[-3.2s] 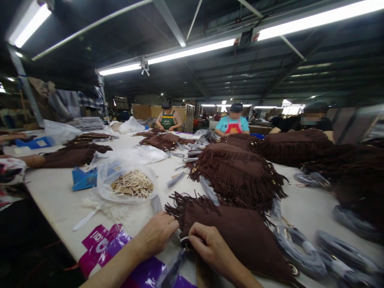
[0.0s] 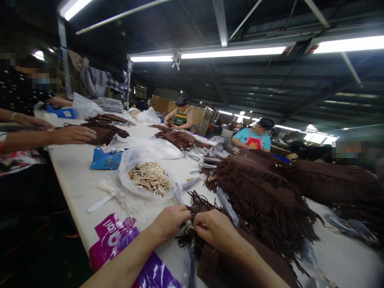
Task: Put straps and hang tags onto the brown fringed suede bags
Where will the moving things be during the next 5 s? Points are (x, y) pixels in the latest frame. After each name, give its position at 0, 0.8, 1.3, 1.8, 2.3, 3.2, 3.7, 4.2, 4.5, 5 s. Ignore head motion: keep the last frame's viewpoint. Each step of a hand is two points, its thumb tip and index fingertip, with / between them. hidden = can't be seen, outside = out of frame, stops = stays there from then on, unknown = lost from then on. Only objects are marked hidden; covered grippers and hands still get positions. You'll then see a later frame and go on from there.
brown fringed suede bag: (240, 250) (240, 252) (252, 258) (265, 272) (267, 276) (258, 266) (255, 263) (257, 265) (258, 267) (264, 265)
brown cardboard hang tag with string: (208, 264) (207, 265) (214, 282) outside outside hidden hidden hidden hidden hidden
right hand: (200, 225)/(197, 232) (199, 225)/(196, 232) (201, 250)/(203, 253) (207, 247)/(207, 250) (202, 250)/(202, 251) (204, 252)/(200, 261) (205, 255)/(203, 264) (207, 258)/(207, 268) (205, 258)/(206, 267) (203, 242)/(199, 246)

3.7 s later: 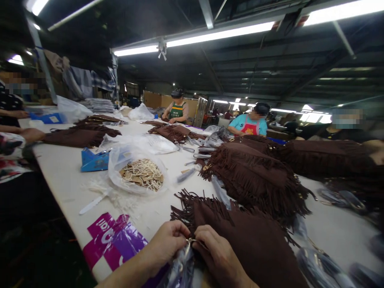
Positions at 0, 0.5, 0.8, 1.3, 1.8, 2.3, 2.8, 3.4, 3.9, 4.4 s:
brown fringed suede bag: (243, 242) (245, 244) (247, 245) (252, 243) (256, 249) (258, 250) (255, 247) (257, 248) (244, 247) (248, 244)
brown cardboard hang tag with string: hidden hidden hidden hidden (208, 261) (207, 261) (201, 264) (163, 234) (140, 216) (159, 226)
left hand: (185, 246)/(188, 238) (187, 248)/(188, 243) (189, 245)/(188, 244) (184, 215)/(185, 220) (194, 232)/(190, 235) (193, 229)/(186, 234) (184, 223)/(179, 223) (197, 229)/(209, 233) (140, 205)/(141, 199) (189, 273)/(210, 252)
right hand: (196, 241)/(195, 249) (198, 243)/(198, 253) (197, 243)/(198, 252) (194, 229)/(190, 234) (195, 224)/(193, 226) (194, 224)/(191, 223) outside/(188, 256) (198, 237)/(196, 246) (204, 226)/(197, 229) (237, 284)/(229, 237)

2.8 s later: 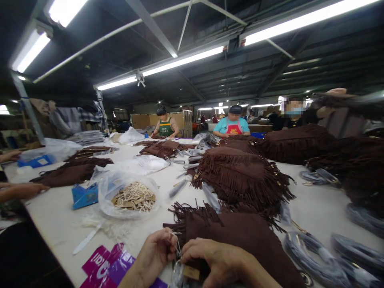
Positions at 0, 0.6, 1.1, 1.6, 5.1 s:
brown cardboard hang tag with string: (191, 273) (156, 253) (134, 241) (153, 246) hidden
brown fringed suede bag: hidden hidden (139, 138) (139, 138) (215, 243)
left hand: (173, 236)/(169, 238) (185, 239)/(197, 241) (132, 230)/(134, 224) outside/(204, 261) (171, 233)/(178, 239)
right hand: outside/(181, 270) (188, 248)/(186, 258) (194, 236)/(188, 240) (223, 284)/(216, 241) (311, 244)/(296, 240)

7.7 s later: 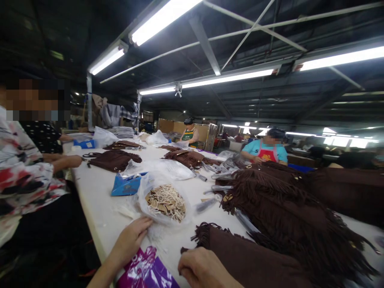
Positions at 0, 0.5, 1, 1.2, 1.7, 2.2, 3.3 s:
brown cardboard hang tag with string: hidden hidden hidden hidden (199, 204) outside hidden
left hand: (145, 230)/(154, 222) (145, 231)/(154, 224) (145, 232)/(155, 223) (145, 232)/(154, 225) (146, 230)/(151, 223) (239, 264)/(235, 253) outside
right hand: (187, 273)/(179, 275) (163, 209)/(162, 210) (158, 211)/(158, 206) (156, 208)/(152, 204) (210, 189)/(206, 196) outside outside

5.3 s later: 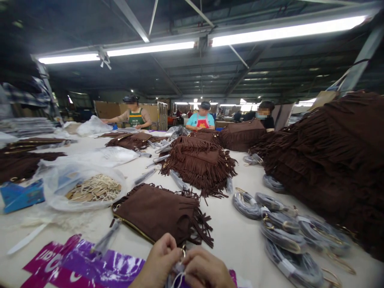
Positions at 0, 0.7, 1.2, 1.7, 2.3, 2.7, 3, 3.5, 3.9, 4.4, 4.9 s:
brown cardboard hang tag with string: hidden hidden hidden hidden hidden hidden hidden hidden hidden (196, 254) (199, 246)
left hand: (184, 251)/(174, 253) (173, 254)/(176, 253) (172, 253)/(176, 253) (175, 257)/(176, 254) (172, 249)/(170, 259) (171, 220)/(169, 231) (178, 228)/(177, 237) (185, 235)/(182, 246) (183, 237)/(178, 244) (179, 234)/(174, 236) (175, 233)/(171, 234)
right hand: (189, 267)/(189, 277) (189, 252)/(187, 260) (189, 250)/(186, 257) (185, 254)/(182, 261) (185, 260)/(181, 263) (178, 239)/(175, 245) (179, 229)/(180, 237) (182, 230)/(181, 233) (182, 230)/(182, 231) (197, 274)/(189, 247) (193, 249)/(190, 253)

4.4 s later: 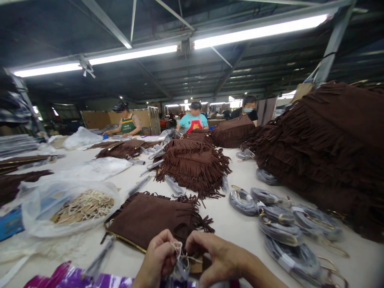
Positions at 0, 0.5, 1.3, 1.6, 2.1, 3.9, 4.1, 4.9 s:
brown fringed suede bag: (154, 222) (153, 220) (153, 220) (154, 219) (153, 218) (160, 214) stops
brown cardboard hang tag with string: (196, 266) (198, 256) (197, 251) (197, 250) (196, 246) (138, 220) hidden hidden
left hand: (177, 246)/(172, 249) (172, 246)/(168, 247) (182, 266)/(189, 267) (181, 270)/(190, 272) (180, 270)/(189, 276) (130, 221)/(133, 207) (115, 231)/(122, 222) (54, 257)/(65, 250)
right hand: (199, 287)/(189, 258) (192, 261)/(189, 265) (191, 235)/(198, 234) (192, 233)/(200, 234) (193, 230)/(197, 228) unknown

